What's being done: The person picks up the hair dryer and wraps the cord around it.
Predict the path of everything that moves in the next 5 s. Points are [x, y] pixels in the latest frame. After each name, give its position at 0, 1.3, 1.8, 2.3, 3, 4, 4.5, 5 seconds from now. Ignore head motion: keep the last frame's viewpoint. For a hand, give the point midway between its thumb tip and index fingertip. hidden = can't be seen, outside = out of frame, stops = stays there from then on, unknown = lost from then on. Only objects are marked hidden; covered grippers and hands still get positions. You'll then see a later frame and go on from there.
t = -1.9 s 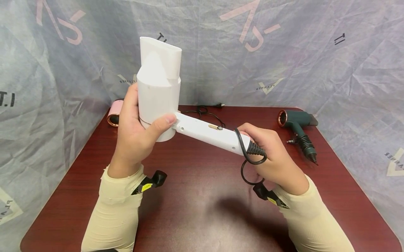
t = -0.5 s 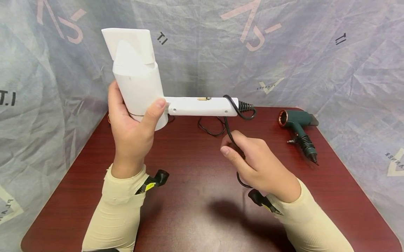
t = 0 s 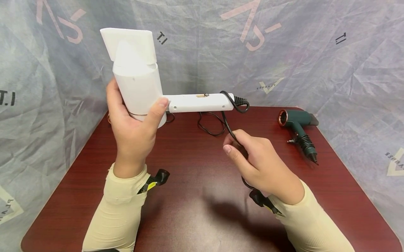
white hair dryer: [143, 89] [158, 95] [168, 99] [170, 104] [168, 108] [166, 109] [164, 107] [162, 102]
black power cord: [225, 120] [230, 129] [234, 136] [236, 142] [238, 152] [242, 159] [244, 158] [245, 154]
left hand: [148, 83] [162, 90] [170, 96] [173, 101] [172, 105] [170, 107] [168, 106] [167, 102]
right hand: [227, 149] [237, 140] [241, 138] [242, 138] [240, 145] [239, 149] [238, 146] [236, 147]

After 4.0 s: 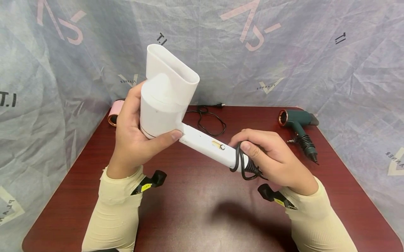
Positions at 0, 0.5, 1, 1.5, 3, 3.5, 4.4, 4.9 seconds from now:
white hair dryer: [165, 109] [164, 107] [161, 102] [153, 96] [149, 91] [158, 96] [173, 104] [172, 107]
black power cord: [241, 159] [243, 158] [244, 154] [243, 139] [230, 124] [232, 131] [237, 148] [238, 152]
left hand: [170, 107] [168, 106] [166, 102] [159, 94] [155, 87] [162, 91] [176, 102] [177, 105]
right hand: [238, 149] [237, 146] [235, 146] [228, 149] [229, 157] [234, 154] [243, 151] [244, 150]

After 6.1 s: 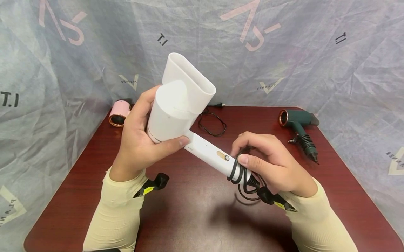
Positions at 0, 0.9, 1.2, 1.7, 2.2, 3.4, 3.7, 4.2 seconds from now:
white hair dryer: [175, 115] [164, 108] [163, 105] [159, 98] [151, 94] [114, 81] [98, 77] [118, 82]
black power cord: [241, 173] [244, 163] [245, 155] [245, 136] [236, 126] [202, 100] [189, 91] [198, 99]
left hand: [179, 114] [169, 107] [168, 102] [164, 94] [157, 91] [120, 78] [104, 73] [123, 76]
right hand: [238, 159] [237, 152] [236, 160] [229, 150] [224, 154] [217, 160] [215, 165] [227, 170]

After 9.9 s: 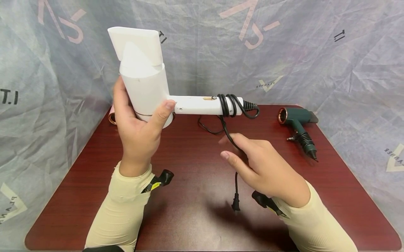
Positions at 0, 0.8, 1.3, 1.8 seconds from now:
white hair dryer: [148, 87] [144, 85] [151, 87] [170, 93]
black power cord: [227, 111] [214, 102] [213, 104] [222, 122]
left hand: [155, 82] [147, 81] [155, 82] [171, 91]
right hand: [222, 151] [225, 150] [230, 146] [240, 134]

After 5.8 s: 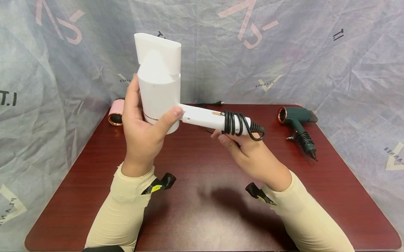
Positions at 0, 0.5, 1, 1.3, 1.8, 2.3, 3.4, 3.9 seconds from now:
white hair dryer: [163, 92] [149, 89] [161, 91] [176, 95] [183, 102] [183, 107] [172, 97] [162, 92]
black power cord: [234, 124] [221, 106] [219, 113] [223, 126] [229, 135] [233, 147] [237, 142] [233, 127]
left hand: [165, 88] [153, 82] [163, 87] [177, 94] [185, 101] [187, 107] [175, 96] [165, 88]
right hand: [217, 139] [210, 145] [215, 149] [226, 140] [235, 131] [233, 132] [230, 147] [216, 153]

